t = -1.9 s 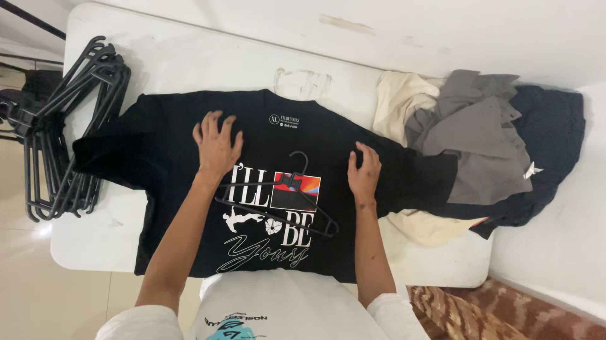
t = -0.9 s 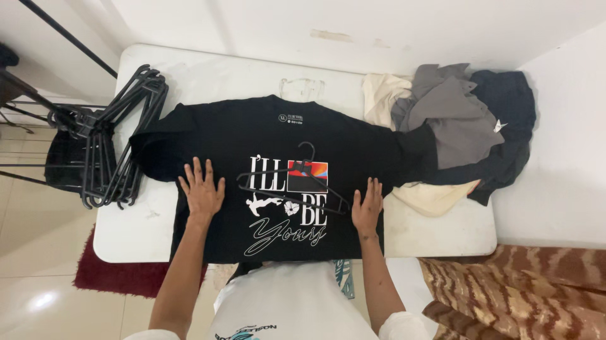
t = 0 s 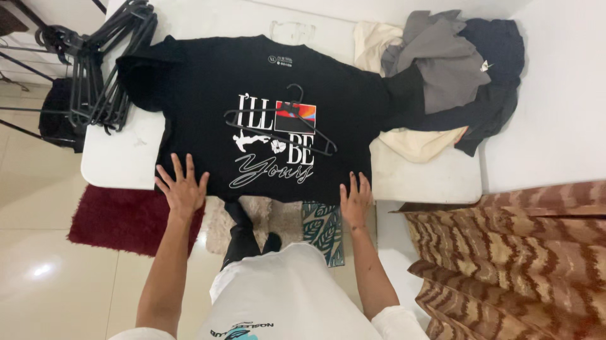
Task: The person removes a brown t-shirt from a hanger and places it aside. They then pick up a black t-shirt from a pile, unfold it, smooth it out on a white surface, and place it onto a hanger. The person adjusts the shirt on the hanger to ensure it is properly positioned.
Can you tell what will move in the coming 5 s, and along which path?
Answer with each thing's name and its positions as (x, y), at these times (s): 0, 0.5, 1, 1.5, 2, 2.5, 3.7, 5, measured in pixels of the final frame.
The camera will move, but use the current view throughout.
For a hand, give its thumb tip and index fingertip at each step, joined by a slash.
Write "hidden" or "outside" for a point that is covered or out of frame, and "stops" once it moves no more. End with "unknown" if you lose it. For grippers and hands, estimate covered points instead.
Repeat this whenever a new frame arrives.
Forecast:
black plastic hanger: (284, 124) (284, 124) (284, 124) (288, 115) (325, 75) (302, 54) (280, 55) (263, 52)
left hand: (207, 175)/(187, 155) (190, 188)/(170, 170) (218, 170)/(208, 153) (227, 129)/(219, 112) (246, 61)/(239, 42) (249, 38)/(249, 31) (251, 31)/(253, 21) (226, 44)/(237, 32)
right hand: (341, 185)/(351, 172) (351, 187)/(365, 172) (321, 164)/(345, 138) (308, 147)/(333, 115) (331, 124)/(355, 94) (332, 85)/(343, 50) (298, 59)/(326, 45) (349, 83)/(352, 71)

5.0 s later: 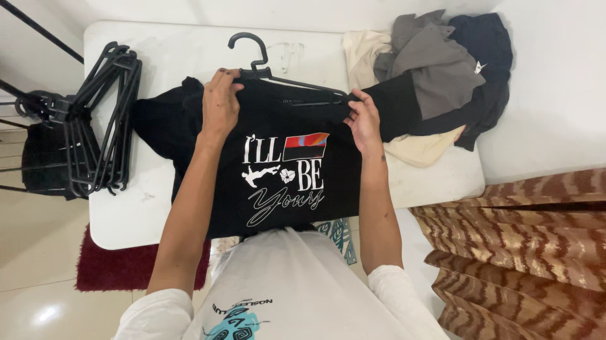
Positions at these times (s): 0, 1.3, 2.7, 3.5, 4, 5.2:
black printed t-shirt: (279, 154) (303, 178) (306, 201) (291, 235) (321, 242) (345, 242)
black plastic hanger: (261, 83) (316, 108) (340, 122) (314, 157) (372, 143) (407, 164)
left hand: (230, 86)/(239, 74) (287, 126)/(279, 109) (245, 140)/(234, 128) (288, 170)/(279, 149) (348, 145)/(341, 140) (281, 202)/(268, 193)
right hand: (353, 104)/(353, 90) (363, 123)/(368, 110) (382, 143)/(396, 129) (367, 172)/(386, 160) (419, 184)/(447, 161) (425, 176)/(441, 162)

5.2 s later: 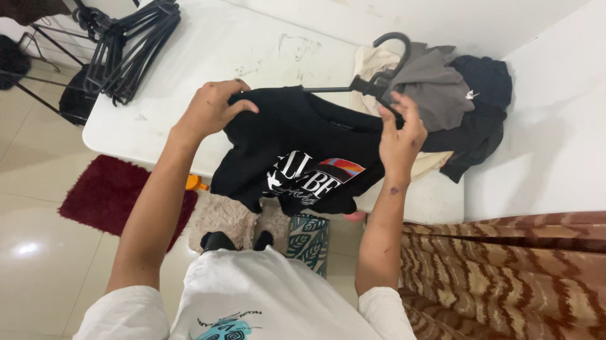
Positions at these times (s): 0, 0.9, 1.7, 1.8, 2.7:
black printed t-shirt: (303, 156) (251, 175) (285, 182) (291, 177) (318, 168)
black plastic hanger: (365, 93) (349, 119) (319, 106) (323, 101) (395, 72)
left hand: (256, 107)/(247, 98) (42, 74)/(51, 66) (336, 135)/(325, 120) (332, 129)/(324, 119) (244, 100)/(235, 59)
right hand: (379, 106)/(394, 97) (356, 146)/(377, 145) (333, 161)/(348, 131) (343, 162)/(358, 129) (428, 139)/(457, 130)

